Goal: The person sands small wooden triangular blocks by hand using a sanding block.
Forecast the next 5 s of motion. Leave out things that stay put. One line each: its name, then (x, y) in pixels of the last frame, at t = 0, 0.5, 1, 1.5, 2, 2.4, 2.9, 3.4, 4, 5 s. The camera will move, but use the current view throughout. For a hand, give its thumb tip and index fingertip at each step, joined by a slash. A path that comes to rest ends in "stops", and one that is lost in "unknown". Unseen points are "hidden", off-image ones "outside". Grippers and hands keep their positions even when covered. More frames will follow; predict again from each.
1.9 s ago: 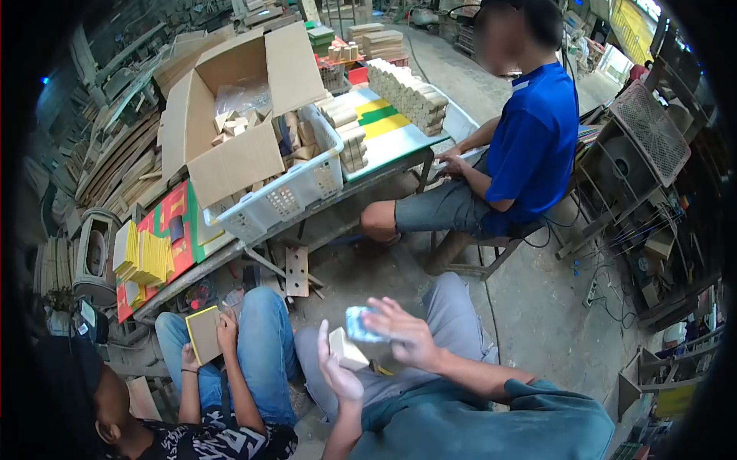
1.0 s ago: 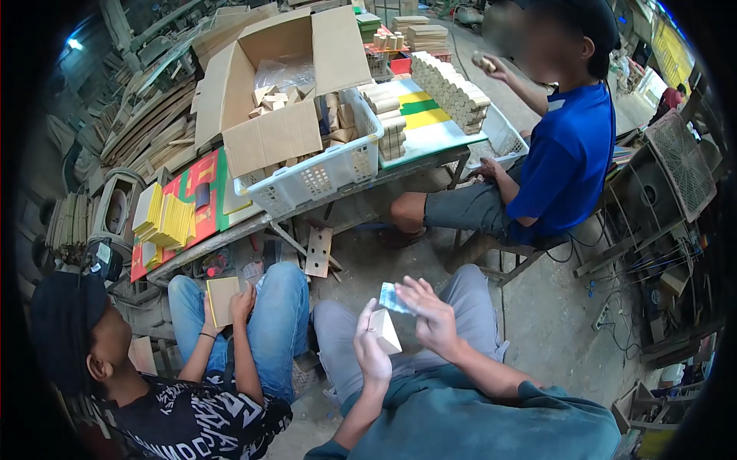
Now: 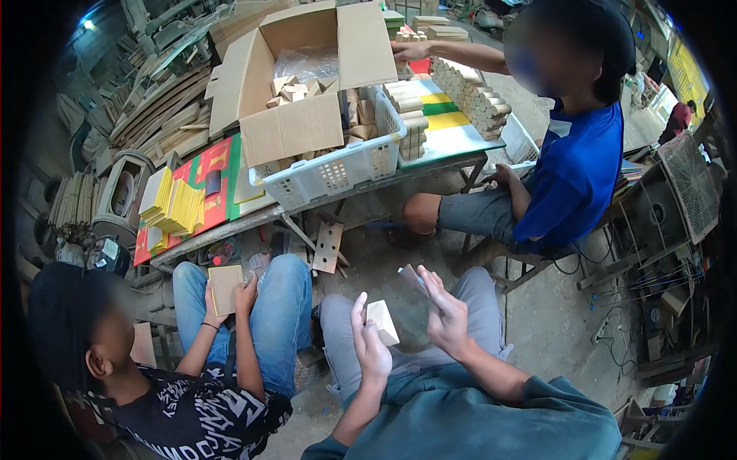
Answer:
triangular wooden block: (382, 322) (382, 324) (373, 317) (369, 306) (356, 302) (355, 313) (375, 316) (370, 347) (373, 324) (377, 361)
folded blue-and-white sandpaper: (415, 282) (402, 286) (383, 314) (367, 260) (382, 286) (407, 285) (365, 359) (411, 267) (410, 290) (389, 301)
left hand: (371, 319)/(364, 292) (369, 321)/(374, 296) (369, 318)/(367, 290) (363, 314)/(369, 286) (360, 320)/(348, 290) (348, 333)/(338, 296) (336, 349)/(370, 325) (338, 360)/(378, 320) (355, 319)/(372, 296) (370, 335)/(394, 353)
right hand: (433, 304)/(417, 274) (419, 305)/(403, 282) (400, 332)/(399, 291) (392, 291)/(367, 279) (417, 324)/(388, 310) (430, 309)/(411, 281) (418, 365)/(378, 386) (443, 285)/(415, 274) (438, 306)/(418, 292) (422, 325)/(390, 315)

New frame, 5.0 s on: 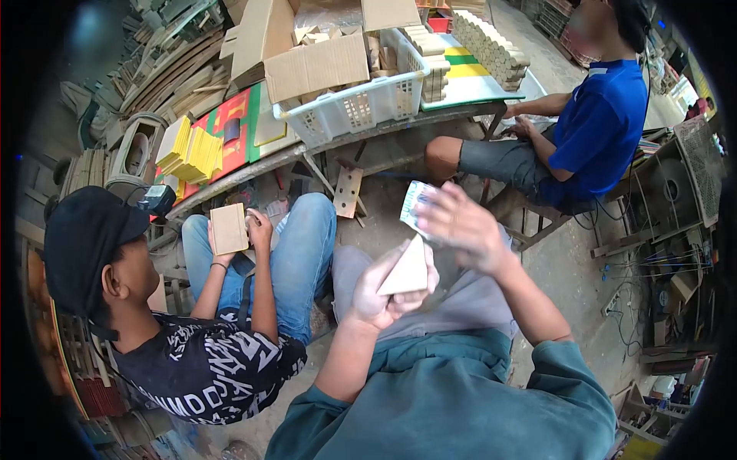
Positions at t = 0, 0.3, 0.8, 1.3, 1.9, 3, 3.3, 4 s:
triangular wooden block: (407, 270) (413, 261) (385, 202) (359, 146) (308, 39) (312, 48) (305, 34) hidden
folded blue-and-white sandpaper: (419, 208) (411, 221) (409, 171) (363, 112) (266, 26) (341, 19) (441, 128) (454, 235)
left hand: (400, 242)/(425, 260) (402, 238)/(421, 244) (375, 190)/(378, 187) (358, 131)/(375, 129) (276, 47)/(293, 44) (304, 35)/(347, 34) (297, 25)/(315, 20) (317, 15)/(317, 18)
right hand: (451, 238)/(422, 220) (444, 261)/(418, 240) (429, 181)/(403, 167) (414, 122)/(365, 107) (341, 18)/(262, 14) (395, 22)/(337, 11) (465, 137)/(436, 124) (466, 232)/(461, 231)

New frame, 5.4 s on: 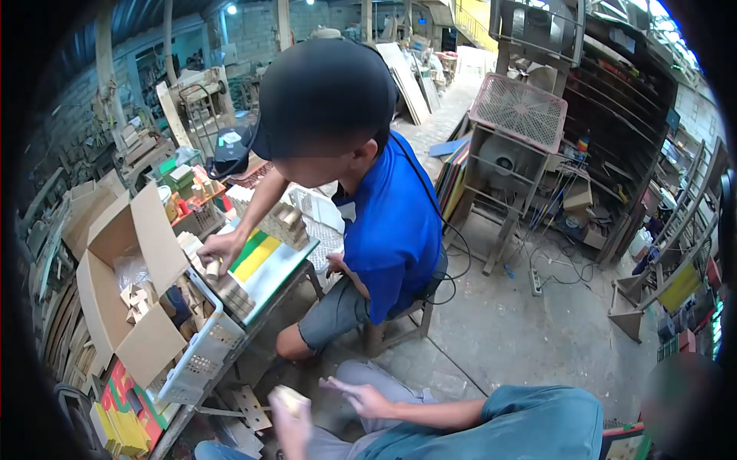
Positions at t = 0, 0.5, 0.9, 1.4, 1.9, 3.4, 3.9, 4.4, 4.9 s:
folded blue-and-white sandpaper: (334, 388) (306, 434) (310, 440) (313, 446) (311, 442) (290, 440) (285, 439) (283, 430) (297, 394)
triangular wooden block: (289, 400) (303, 446) (309, 454) (311, 458) (310, 452) (286, 450) (290, 451) (285, 447) (273, 431)
left hand: (304, 404)/(273, 388) (310, 436)/(308, 427) (314, 445)/(308, 436) (309, 448)/(303, 442) (311, 444)/(302, 439) (290, 443)/(278, 434) (290, 442)/(283, 431) (283, 440)/(275, 429) (267, 445)/(255, 425)
right hand: (346, 398)/(327, 381) (319, 446)/(296, 432) (321, 446)/(301, 434) (332, 456)/(309, 444) (332, 453)/(307, 442) (322, 452)/(287, 441) (317, 453)/(283, 438) (314, 440)/(282, 431) (320, 405)/(290, 391)

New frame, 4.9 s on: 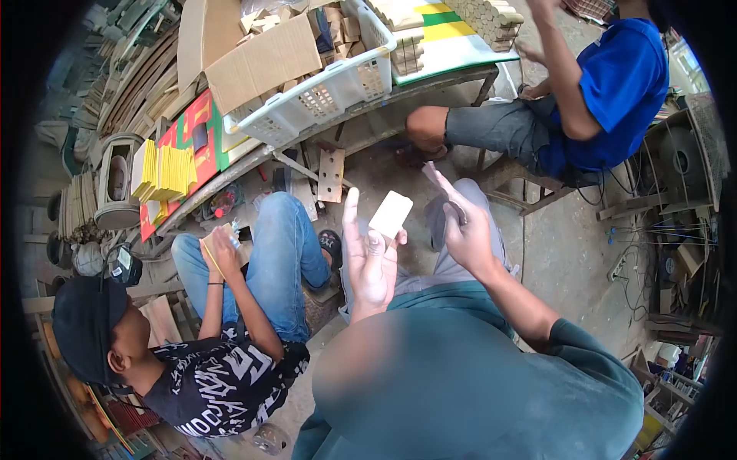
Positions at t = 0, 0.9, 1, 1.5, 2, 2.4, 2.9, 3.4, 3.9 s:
folded blue-and-white sandpaper: (439, 184) (414, 203) (406, 206) (415, 215) (402, 231) (398, 212) (393, 199) (400, 183) (409, 179)
triangular wooden block: (390, 215) (400, 224) (390, 229) (406, 246) (380, 242) (380, 233) (389, 229) (385, 220) (380, 230)
left hand: (372, 231)/(368, 196) (412, 236)/(403, 214) (407, 237)/(398, 216) (415, 251)/(411, 230) (397, 240)/(390, 220) (394, 236)/(388, 218) (393, 234)/(389, 216) (380, 231)/(380, 215) (366, 244)/(373, 220)
right hand: (452, 213)/(436, 176) (424, 237)/(413, 198) (420, 246)/(409, 208) (426, 255)/(416, 215) (412, 255)/(401, 218) (417, 250)/(398, 211) (411, 239)/(397, 201) (421, 207)/(401, 180) (430, 194)/(403, 168)

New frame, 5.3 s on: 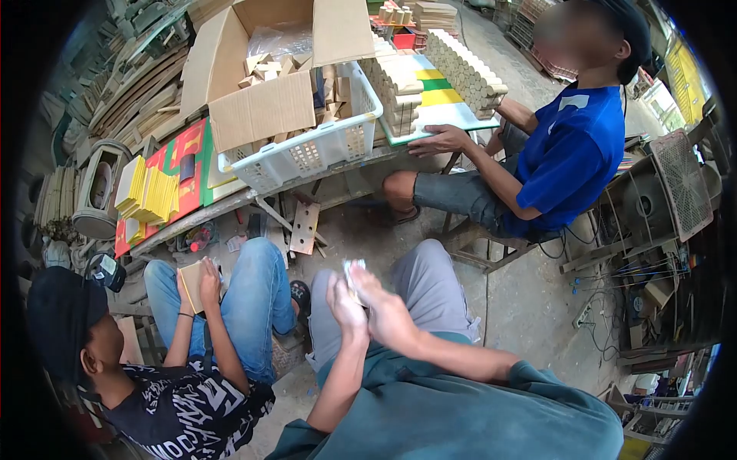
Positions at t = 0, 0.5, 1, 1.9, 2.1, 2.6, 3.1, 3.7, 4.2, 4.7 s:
folded blue-and-white sandpaper: (355, 276) (368, 269) (357, 271) (344, 271) (339, 287) (337, 283) (338, 286) (336, 278) (332, 280) (333, 286)
triangular wooden block: (351, 293) (367, 290) (358, 298) (350, 300) (334, 302) (335, 299) (331, 294) (335, 295) (333, 295) (326, 295)
left hand: (340, 277)/(347, 283) (348, 276)/(361, 284) (337, 284)/(354, 290) (326, 289)/(342, 289) (322, 287)/(339, 284) (311, 289)/(328, 281) stops
right hand: (366, 309)/(353, 274) (374, 297)/(365, 258) (377, 307)/(359, 271) (357, 301)/(341, 273) (354, 316)/(334, 287) (353, 316)/(333, 286) (350, 315)/(333, 283) (348, 303)/(333, 270) (349, 310)/(331, 279) (346, 313)/(330, 285)

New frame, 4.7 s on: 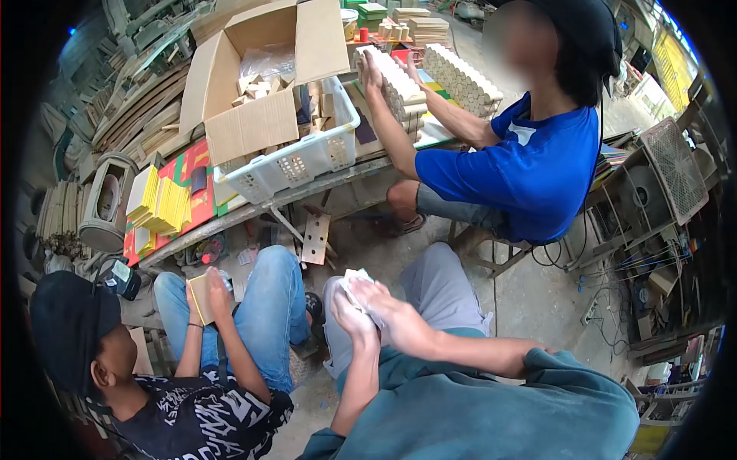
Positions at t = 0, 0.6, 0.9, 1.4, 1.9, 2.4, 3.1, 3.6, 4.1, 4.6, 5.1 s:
folded blue-and-white sandpaper: (359, 284) (362, 262) (359, 258) (363, 268) (359, 258) (355, 255) (408, 251) (372, 293) (392, 241) (389, 255) (370, 245)
triangular wooden block: (351, 294) (367, 292) (369, 290) (366, 291) (362, 287) (360, 287) (354, 283) (348, 300) (360, 293) (357, 277) (345, 302)
left hand: (339, 287)/(354, 284) (345, 286)/(358, 276) (344, 288)/(358, 283) (345, 285)/(361, 286) (339, 281)/(356, 274) (336, 278)/(350, 271) (367, 293)/(359, 269) (377, 306)/(364, 281) (372, 312)/(371, 281) (359, 287)/(349, 263) (332, 309)/(342, 291)
right hand: (373, 310)/(357, 283) (371, 283)/(358, 259) (373, 285)/(363, 263) (375, 291)/(355, 259) (364, 279)/(353, 256) (375, 284)/(352, 253) (418, 270)/(398, 241) (410, 307)/(379, 299) (416, 267)/(387, 250) (420, 288)/(395, 272) (398, 267)/(376, 240)

